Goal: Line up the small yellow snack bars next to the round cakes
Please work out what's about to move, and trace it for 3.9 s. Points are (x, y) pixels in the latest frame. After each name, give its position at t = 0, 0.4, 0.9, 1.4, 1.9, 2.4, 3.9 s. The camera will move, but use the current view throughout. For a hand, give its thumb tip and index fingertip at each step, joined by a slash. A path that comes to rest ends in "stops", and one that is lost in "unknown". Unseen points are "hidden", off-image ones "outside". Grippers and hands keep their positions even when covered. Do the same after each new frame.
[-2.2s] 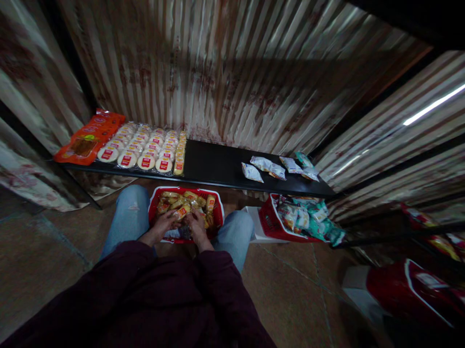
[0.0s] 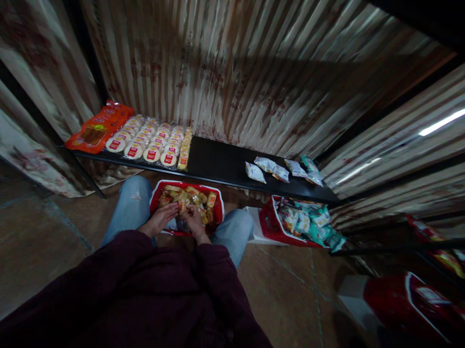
small yellow snack bar: (180, 206) (177, 206) (173, 205) (173, 208) (180, 207) (183, 204) (206, 169)
left hand: (176, 210)/(177, 204) (177, 210)/(176, 205) (174, 210)/(175, 206) (172, 208)/(175, 206) (177, 212)/(179, 201) (181, 209)/(180, 202) (201, 176)/(204, 172)
right hand: (182, 211)/(185, 208) (182, 213)/(179, 210) (182, 212)/(178, 210) (182, 212)/(179, 210) (182, 209)/(179, 209) (184, 210)/(181, 205) (204, 176)/(209, 170)

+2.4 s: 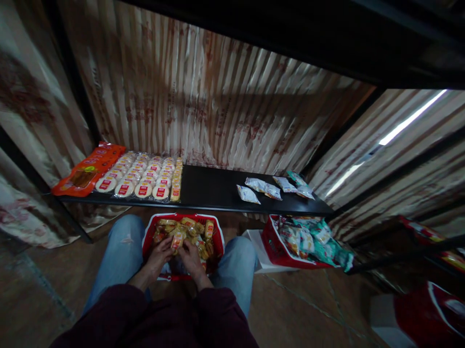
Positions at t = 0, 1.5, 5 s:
small yellow snack bar: (177, 241) (198, 200) (185, 163)
left hand: (176, 247)/(174, 237) (194, 206)/(197, 202) (203, 183)/(203, 181)
right hand: (179, 247)/(176, 242) (198, 207)/(201, 199) (199, 185)/(195, 182)

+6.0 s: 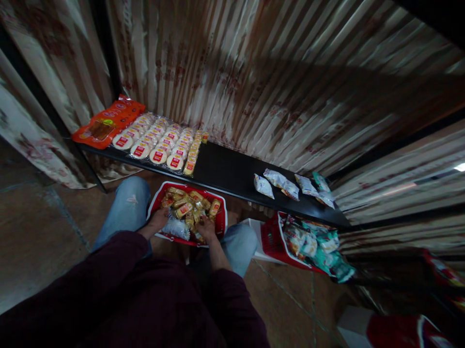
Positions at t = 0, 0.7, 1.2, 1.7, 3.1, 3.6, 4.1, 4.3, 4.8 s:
left hand: (167, 217)/(172, 211) (159, 219)/(163, 217) unknown

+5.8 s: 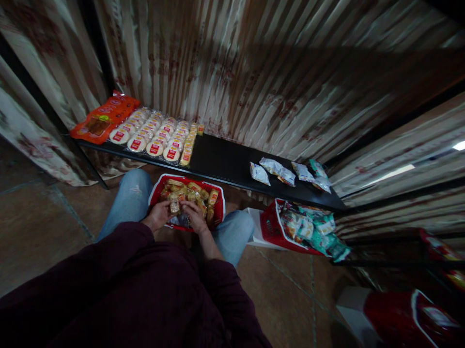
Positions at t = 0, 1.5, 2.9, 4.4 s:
small yellow snack bar: (174, 206) (181, 203) (209, 162) (210, 139)
left hand: (172, 203)/(175, 201) (177, 207)/(179, 199) (205, 168)/(207, 165) (215, 145)/(216, 146)
right hand: (183, 207)/(181, 204) (186, 206)/(185, 204) (207, 170)/(209, 166) (213, 149)/(213, 147)

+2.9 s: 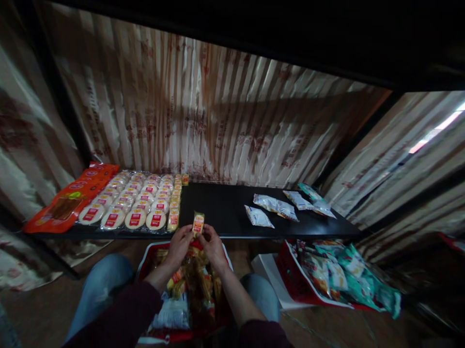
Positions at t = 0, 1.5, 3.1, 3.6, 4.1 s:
small yellow snack bar: (198, 224) (194, 193) (187, 184) stops
left hand: (194, 233)/(195, 228) (200, 198)/(202, 197) unknown
right hand: (197, 234)/(199, 227) (199, 202)/(199, 199) (191, 191)/(189, 187) (192, 188)/(188, 182) (195, 190)/(194, 184)

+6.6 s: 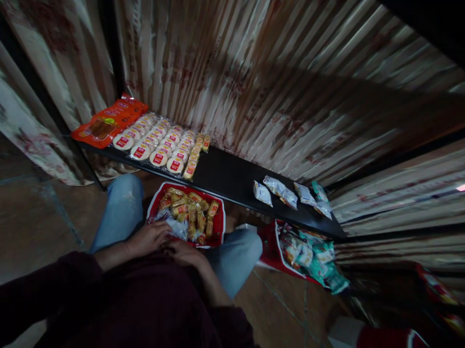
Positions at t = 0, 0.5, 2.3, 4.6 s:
left hand: (167, 232)/(174, 235) (170, 232)/(175, 220) (176, 220)/(174, 217) (177, 223)/(173, 222)
right hand: (165, 255)/(161, 257) (197, 225)/(199, 217) unknown

